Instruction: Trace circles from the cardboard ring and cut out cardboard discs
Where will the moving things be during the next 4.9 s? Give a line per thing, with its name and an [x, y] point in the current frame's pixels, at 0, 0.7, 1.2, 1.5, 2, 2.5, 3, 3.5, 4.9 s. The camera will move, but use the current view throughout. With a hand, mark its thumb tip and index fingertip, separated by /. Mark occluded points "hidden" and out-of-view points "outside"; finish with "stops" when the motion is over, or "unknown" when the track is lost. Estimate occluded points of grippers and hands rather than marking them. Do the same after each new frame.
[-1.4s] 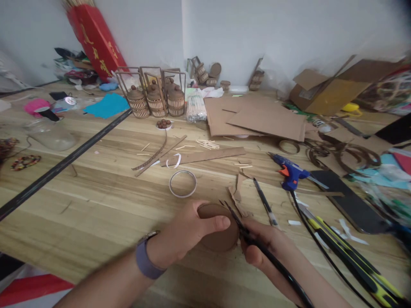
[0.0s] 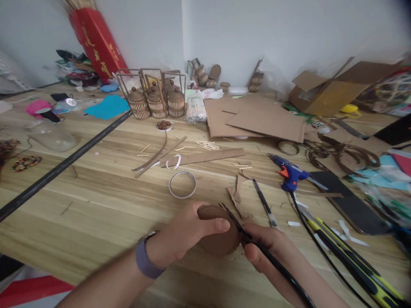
brown cardboard disc: [218, 230] [220, 236] [219, 237] [220, 238] [227, 210] [216, 217] stops
black scissors: [249, 240] [251, 243] [249, 243] [249, 243] [259, 233] [248, 237] stops
left hand: [239, 225]/[238, 223] [241, 233]/[240, 222] [240, 234]/[241, 227] [240, 237]/[239, 229] [224, 203]/[228, 201] [228, 210]/[230, 203] stops
right hand: [243, 250]/[247, 260] [255, 261]/[240, 255] [250, 261]/[243, 257] [251, 265]/[251, 262] [255, 233]/[255, 252] [251, 247]/[244, 254] [252, 255]/[238, 252] [252, 253]/[245, 258] [246, 245]/[238, 253]

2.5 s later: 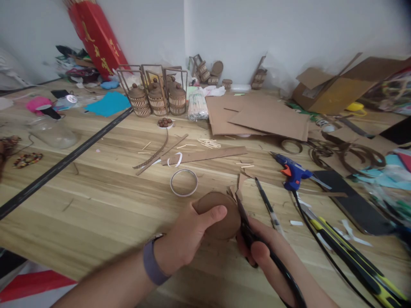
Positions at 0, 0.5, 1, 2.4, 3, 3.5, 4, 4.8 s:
brown cardboard disc: [218, 216] [219, 216] [219, 217] [219, 218] [220, 220] [220, 221] [220, 221] [226, 209]
black scissors: [250, 236] [252, 238] [251, 238] [252, 238] [252, 238] [252, 238] [252, 238] [258, 232]
left hand: [230, 209]/[232, 202] [231, 210]/[233, 204] [232, 210]/[234, 201] [231, 210]/[233, 203] [233, 215]/[236, 208] [234, 216]/[237, 208] [233, 214]/[236, 209] [204, 256]/[205, 258]
right hand: [254, 247]/[246, 253] [255, 255]/[240, 251] [256, 253]/[247, 257] [249, 245]/[240, 252] [256, 251]/[249, 257] [253, 249]/[246, 258] [251, 248]/[244, 254] [260, 226]/[260, 256]

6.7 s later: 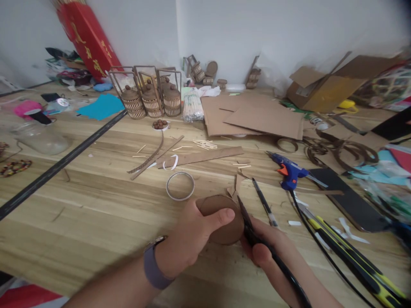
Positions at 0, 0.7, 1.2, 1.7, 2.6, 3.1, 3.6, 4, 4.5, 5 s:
right hand: [255, 252]/[247, 253] [252, 245]/[248, 253] [249, 244]/[242, 247] [248, 244]/[244, 249] [256, 253]/[247, 251] [249, 246]/[246, 252] [246, 245]/[241, 250] [249, 251]/[244, 250] [248, 250]/[237, 245] [248, 250]/[244, 252]

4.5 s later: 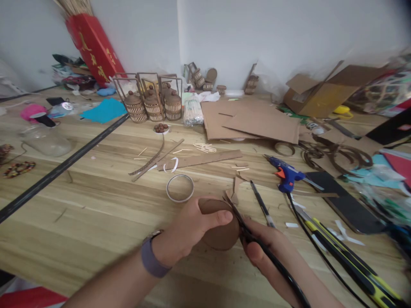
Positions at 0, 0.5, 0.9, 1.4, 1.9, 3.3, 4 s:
left hand: [237, 216]/[234, 211] [238, 217]/[234, 211] [237, 217]/[237, 214] [238, 221]/[236, 213] [238, 221]/[239, 217] [235, 213]/[229, 202] [235, 213]/[227, 202]
right hand: [245, 247]/[235, 246] [245, 247]/[241, 252] [248, 249]/[240, 249] [250, 258]/[241, 251] [248, 256]/[237, 249] [239, 244]/[237, 246] [247, 258]/[234, 246]

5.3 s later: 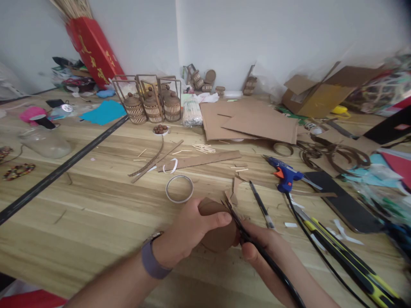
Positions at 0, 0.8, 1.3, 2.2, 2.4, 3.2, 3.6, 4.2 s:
brown cardboard disc: [216, 225] [216, 225] [218, 228] [219, 229] [218, 230] [218, 232] [218, 231] [221, 217]
left hand: [235, 217]/[226, 211] [234, 216]/[227, 209] [238, 223]/[234, 216] [237, 223]/[232, 217] [239, 225]/[235, 213] [239, 231]/[234, 221] [236, 227]/[233, 218] [237, 215]/[233, 205]
right hand: [242, 249]/[236, 250] [241, 249]/[238, 252] [246, 255]/[233, 249] [245, 252]/[239, 253] [248, 259]/[240, 253] [244, 256]/[240, 257] [233, 246]/[237, 254] [227, 232]/[234, 248]

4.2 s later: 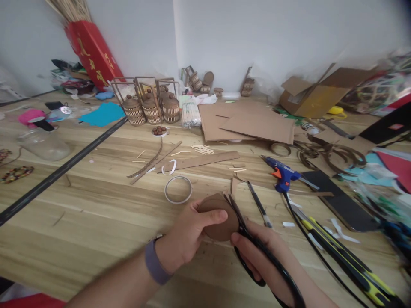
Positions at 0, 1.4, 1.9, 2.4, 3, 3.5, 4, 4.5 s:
brown cardboard disc: [218, 217] [219, 233] [218, 233] [218, 233] [220, 221] [216, 221] stops
left hand: [234, 215]/[231, 205] [235, 237]/[232, 226] [234, 236]/[229, 225] [233, 237]/[229, 224] [232, 220]/[227, 207] [232, 216]/[225, 205] [233, 218]/[228, 208] [233, 217]/[230, 208]
right hand: [225, 232]/[232, 248] [253, 261]/[236, 253] [246, 258]/[236, 253] unknown

